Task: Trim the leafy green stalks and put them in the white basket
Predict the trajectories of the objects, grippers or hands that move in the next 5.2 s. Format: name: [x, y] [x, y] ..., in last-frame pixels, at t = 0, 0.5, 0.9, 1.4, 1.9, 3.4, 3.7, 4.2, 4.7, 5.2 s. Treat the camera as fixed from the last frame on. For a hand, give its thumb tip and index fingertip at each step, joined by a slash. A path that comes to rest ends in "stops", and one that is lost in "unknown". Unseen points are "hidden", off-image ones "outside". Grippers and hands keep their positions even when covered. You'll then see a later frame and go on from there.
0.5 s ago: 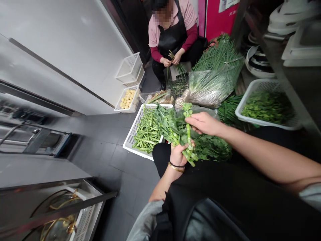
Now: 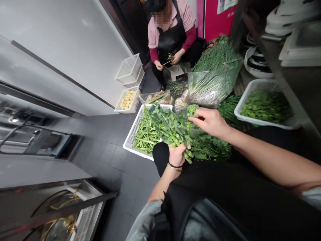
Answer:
bunch of leafy green stalks: [176, 131] [180, 133] [140, 126] [171, 125] [179, 127] [171, 124] [175, 126] [177, 126] [174, 129] [172, 129]
left hand: [189, 143]/[184, 140] [189, 146]/[184, 145] [156, 132]/[155, 133] [182, 133]/[179, 132] [190, 136]/[189, 133] [181, 132]/[178, 133] [188, 136]/[185, 134] [183, 137]/[189, 140] [181, 138]/[184, 139] [178, 137]/[182, 137]
right hand: [190, 118]/[198, 123] [191, 119]/[199, 127] [196, 143]/[190, 135] [179, 129]/[184, 131] [183, 122]/[186, 126] [207, 157]/[216, 155] [185, 126]/[191, 133] [184, 127]/[192, 130] [189, 138]/[190, 136] [196, 157]/[194, 158]

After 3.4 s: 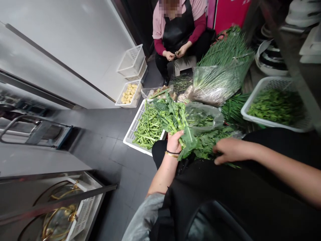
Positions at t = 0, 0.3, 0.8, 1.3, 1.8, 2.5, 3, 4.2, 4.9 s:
bunch of leafy green stalks: [174, 120] [178, 123] [181, 123] [177, 126] [175, 126] [173, 125] [134, 118] [179, 126] [185, 129]
left hand: [184, 130]/[181, 130] [191, 134]/[188, 132] [187, 134]/[192, 138] [184, 135]/[187, 137] [182, 135]/[185, 135] [183, 137]/[185, 136] [150, 122]/[147, 123] [192, 135]/[186, 134] [189, 140]/[193, 141]
right hand: [210, 156]/[220, 154] [189, 123]/[195, 131] [189, 125]/[196, 128] [193, 136]/[193, 134] [199, 157]/[197, 157] [205, 155]/[206, 150] [194, 135]/[193, 132] [197, 117]/[207, 121] [200, 126]/[194, 125]

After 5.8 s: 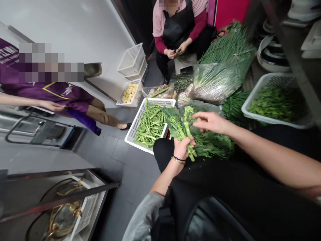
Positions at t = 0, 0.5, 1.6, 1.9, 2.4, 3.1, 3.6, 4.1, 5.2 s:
bunch of leafy green stalks: [183, 130] [184, 130] [153, 111] [154, 114] [184, 128] [166, 133] [173, 131] stops
green stalk with broad leaves: hidden hidden hidden hidden [196, 120] [199, 124] [187, 121] [187, 126] [184, 130]
left hand: [193, 137]/[193, 140] [195, 140]/[195, 141] [160, 114]/[159, 115] [162, 119]/[162, 117] [192, 134]/[193, 132] [172, 133]/[171, 135] [188, 139]/[186, 137] [186, 135]/[184, 134] [181, 140]/[184, 138]
right hand: [194, 126]/[194, 124] [189, 120]/[195, 123] [193, 132]/[195, 136] [189, 128]/[189, 130] [195, 129]/[203, 128] [195, 135]/[196, 132] [187, 122]/[189, 124] [187, 125]/[190, 129] [204, 147]/[203, 140]

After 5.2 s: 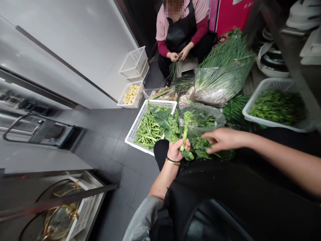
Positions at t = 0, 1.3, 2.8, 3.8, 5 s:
bunch of leafy green stalks: [175, 131] [167, 121] [190, 127] [189, 129] [186, 128]
left hand: [182, 141]/[185, 138] [172, 128]/[173, 126] [193, 139]/[196, 143] [195, 142]/[199, 144] [195, 139]/[196, 141]
right hand: [205, 148]/[204, 141] [189, 134]/[186, 128] [197, 120]/[203, 123] [192, 125]/[203, 125] [202, 149]/[204, 145]

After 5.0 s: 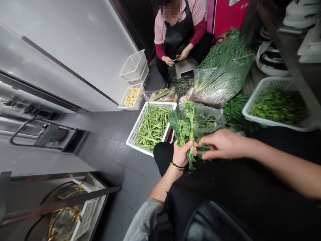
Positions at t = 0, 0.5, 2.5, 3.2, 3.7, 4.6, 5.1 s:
bunch of leafy green stalks: [184, 130] [185, 128] [140, 120] [182, 134] [181, 140] [179, 134] [180, 129]
short leafy green stalk: hidden hidden hidden [186, 125] [199, 125] [190, 127] [185, 127]
left hand: [193, 141]/[195, 143] [194, 142]/[195, 145] [147, 122]/[145, 123] [180, 125]/[189, 126] [179, 130]/[183, 126] [183, 133]/[190, 137] [186, 132]/[188, 135]
right hand: [200, 151]/[203, 147] [203, 140]/[205, 137] [213, 131]/[213, 127] [192, 138]/[188, 135] [190, 133]/[196, 135] [190, 127]/[194, 132] [188, 125]/[193, 132]

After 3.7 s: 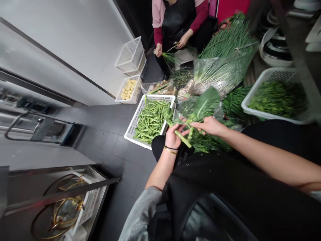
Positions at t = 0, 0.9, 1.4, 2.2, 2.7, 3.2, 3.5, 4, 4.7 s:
bunch of leafy green stalks: [179, 133] [176, 127] [178, 122] [167, 124] [171, 119] [132, 123] [175, 121] [186, 124] [186, 125]
short leafy green stalk: [197, 118] [187, 120] [182, 120] [174, 120] [179, 119] hidden hidden hidden hidden
left hand: [177, 123]/[180, 119] [180, 126]/[187, 130] [183, 125]/[186, 128] [173, 122]/[175, 126] [177, 123]/[178, 126] [139, 125]/[139, 126] [179, 126]/[179, 121] [183, 123]/[189, 128] [183, 125]/[187, 127]
right hand: [188, 126]/[194, 128] [188, 120]/[191, 125] [185, 118]/[190, 126] [184, 126]/[183, 122] unknown

